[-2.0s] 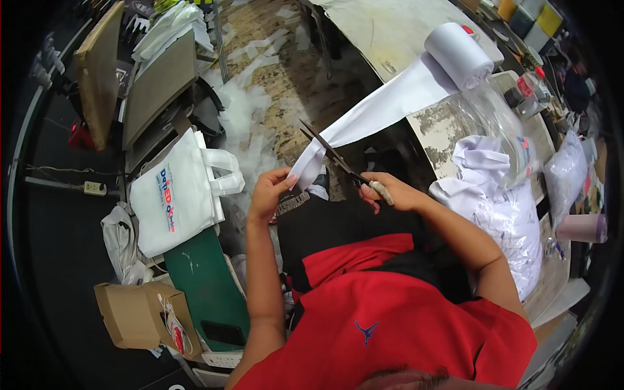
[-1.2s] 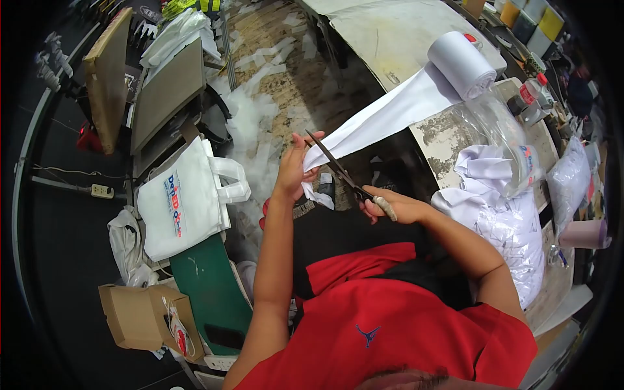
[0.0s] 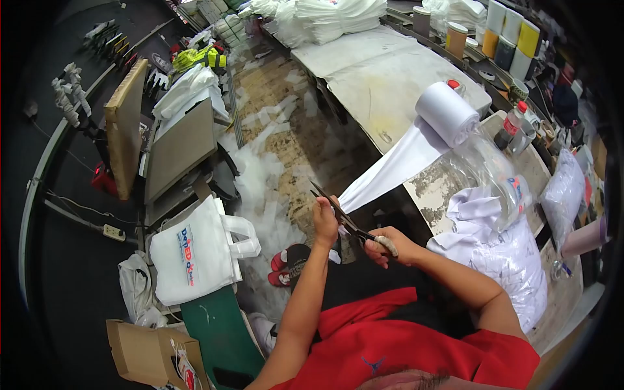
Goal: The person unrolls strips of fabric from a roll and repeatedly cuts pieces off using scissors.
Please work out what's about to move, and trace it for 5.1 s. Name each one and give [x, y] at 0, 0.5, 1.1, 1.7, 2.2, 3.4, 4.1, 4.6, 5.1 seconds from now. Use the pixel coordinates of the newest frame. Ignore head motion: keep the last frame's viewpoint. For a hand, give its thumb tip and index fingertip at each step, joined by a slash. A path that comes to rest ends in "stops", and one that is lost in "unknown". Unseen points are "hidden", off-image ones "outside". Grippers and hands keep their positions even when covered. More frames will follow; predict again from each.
large scissors with wrapped handle: [353, 227] [352, 226] [353, 223] [363, 212] [350, 256] [355, 243] [373, 211] [441, 154] [434, 155]
cut piece of white fabric: hidden hidden hidden [357, 225] [471, 209] hidden hidden hidden hidden
left hand: [317, 195]/[336, 211] [320, 193]/[341, 209] [322, 194]/[341, 200] [341, 181]/[359, 195] [452, 242]/[465, 188] [467, 233]/[475, 222] [331, 197]/[332, 184] [311, 216]/[317, 216] [297, 224]/[302, 222]
right hand: [365, 240]/[374, 250] [366, 238]/[370, 248] [369, 235]/[370, 248] [379, 237]/[374, 242] [382, 293]/[374, 273] [371, 277]/[377, 261] [384, 227]/[372, 232] [454, 159]/[431, 170] [444, 159]/[422, 173]

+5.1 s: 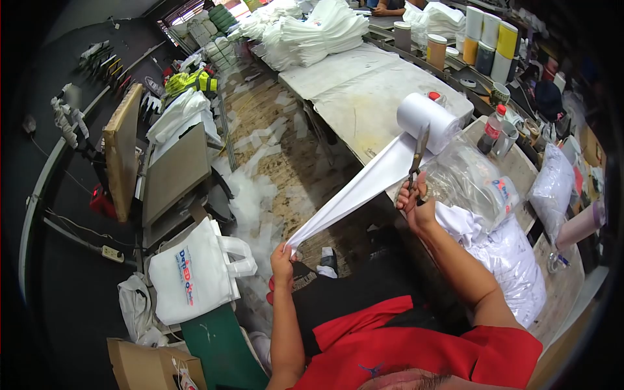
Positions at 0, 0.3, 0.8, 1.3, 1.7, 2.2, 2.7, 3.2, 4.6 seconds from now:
large scissors with wrapped handle: [415, 167] [424, 163] [341, 255] [341, 245] [340, 249] [335, 256] stops
roll of white fabric: [428, 122] [430, 120] [426, 122] [415, 126] [418, 125] [410, 132] [411, 132] [414, 128] [423, 125]
left hand: [290, 242]/[295, 240] [274, 243]/[280, 247] [260, 230]/[267, 229] [282, 247]/[286, 244] [299, 233]/[311, 226] [280, 234]/[299, 231] [284, 231]/[304, 210] [313, 222]/[323, 239] [344, 187]/[369, 186]
right hand: [425, 170]/[406, 185] [434, 166]/[416, 178] [359, 264]/[363, 268] [354, 257]/[354, 266] [353, 261]/[356, 268] [350, 272]/[351, 274] [349, 268]/[351, 274] [360, 261]/[355, 270] [355, 281]/[358, 274]

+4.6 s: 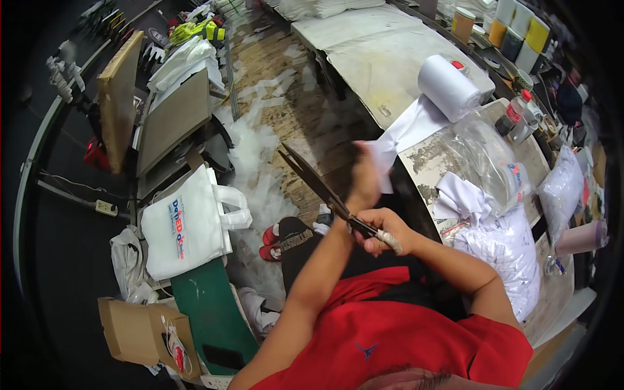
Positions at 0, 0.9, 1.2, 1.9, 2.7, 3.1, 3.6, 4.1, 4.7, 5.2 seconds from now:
large scissors with wrapped handle: [340, 210] [346, 210] [356, 184] [358, 176] [362, 173] [363, 172] [364, 174] [361, 173] [357, 222] [396, 145]
cut piece of white fabric: [381, 164] [469, 197] [469, 197] [469, 197] [469, 197] [469, 197] [469, 197] [469, 197] [469, 197] hidden
cut piece of white fabric: hidden hidden hidden hidden hidden hidden hidden hidden [453, 155] [476, 195]
left hand: [355, 139]/[383, 142] [293, 148]/[299, 143] [304, 165]/[309, 161] [322, 170]/[322, 164] [323, 129]/[359, 125] [322, 128]/[354, 151] [327, 128]/[350, 150] [319, 131]/[349, 148] [416, 117]/[459, 149] [358, 150]/[367, 148]
right hand: [361, 246]/[364, 238] [363, 227]/[355, 235] [365, 202]/[368, 216] [366, 195]/[378, 208] [377, 189]/[370, 203] [378, 185]/[377, 204] [382, 183]/[373, 204] [372, 186]/[375, 203] [408, 234]/[382, 240] [416, 160]/[393, 174]

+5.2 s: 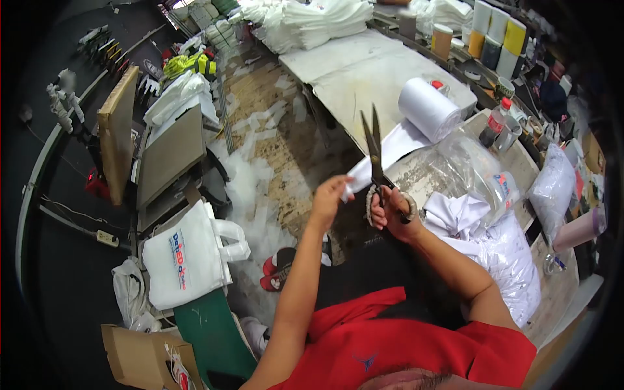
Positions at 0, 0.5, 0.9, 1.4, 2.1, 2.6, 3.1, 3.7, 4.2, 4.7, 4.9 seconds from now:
large scissors with wrapped handle: [377, 174] [356, 197] [360, 180] [377, 169] [409, 152] [408, 142] [331, 250] [327, 239] [330, 235] [331, 230] [332, 225]
roll of white fabric: [429, 110] [427, 109] [422, 109] [410, 114] [405, 114] [431, 106] [401, 117] [415, 112] [429, 101] stops
left hand: [345, 180]/[353, 178] [447, 242]/[450, 224] [455, 201]/[447, 189] [357, 178]/[356, 170] [294, 204]/[294, 204] [278, 206]/[284, 209] [277, 220]/[283, 222] [291, 241]/[294, 246] [286, 237]/[291, 242] [307, 219]/[309, 198] [305, 196]/[312, 183]
right hand: [396, 186]/[377, 201] [394, 233]/[366, 237] [400, 215]/[369, 218] [401, 170]/[378, 191] [412, 142]/[406, 151] [401, 139]/[399, 157] [350, 263]/[348, 266] [337, 253]/[351, 262] [340, 250]/[351, 258] [342, 247]/[358, 252] [343, 244]/[354, 249]

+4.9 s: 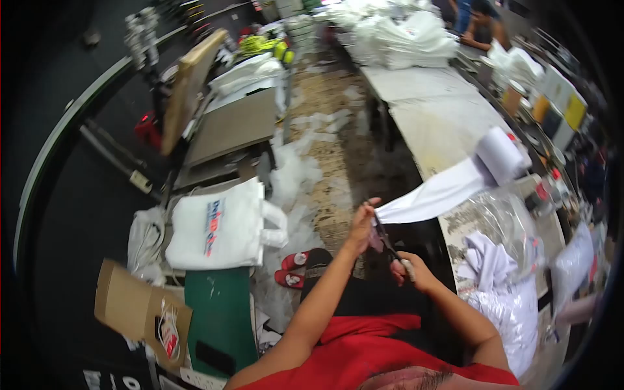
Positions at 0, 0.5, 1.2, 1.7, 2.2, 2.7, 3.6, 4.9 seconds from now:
large scissors with wrapped handle: [385, 240] [393, 241] [395, 241] [394, 242] [396, 251] [407, 232] [475, 195] [421, 225]
roll of white fabric: [500, 155] [504, 155] [506, 157] [504, 157] [513, 163] [503, 159] [473, 164] [507, 151]
cut piece of white fabric: hidden hidden hidden [378, 225] [490, 261] stops
left hand: [368, 206]/[374, 196] [367, 206]/[392, 229] [371, 207]/[391, 230] [365, 203]/[387, 214] [426, 198]/[430, 205] [368, 189]/[372, 183] [274, 206]/[279, 207] [277, 208]/[280, 210]
right hand: [391, 260]/[397, 269] [400, 255]/[399, 265] [403, 250]/[402, 267] [402, 257]/[401, 268] [411, 278]/[408, 279] [420, 260]/[403, 260] [478, 206]/[459, 211] [433, 237]/[419, 249]

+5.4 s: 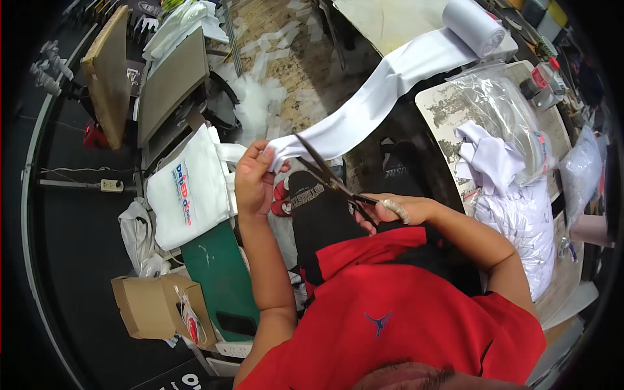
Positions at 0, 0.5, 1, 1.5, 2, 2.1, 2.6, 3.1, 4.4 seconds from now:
large scissors with wrapped handle: [338, 186] [351, 165] [349, 162] [352, 161] [358, 159] [357, 159] [361, 158] [364, 179] [354, 167]
roll of white fabric: [474, 26] [473, 27] [471, 25] [473, 21] [485, 17] [485, 18] [488, 21] [499, 34] [474, 30]
left hand: [269, 145]/[275, 142] [294, 161]/[298, 154] [293, 158]/[305, 146] [296, 120]/[340, 135] [307, 112]/[328, 129] [305, 113]/[326, 131] [313, 117]/[337, 124] [376, 71]/[422, 91] [294, 169]/[301, 159]
right hand: [373, 209]/[363, 220] [382, 181]/[370, 195] [381, 185]/[374, 192] [382, 186]/[376, 194] [388, 174]/[377, 190] [381, 172]/[383, 189] [385, 162]/[384, 189] [403, 213]/[389, 214] [374, 184]/[372, 196]

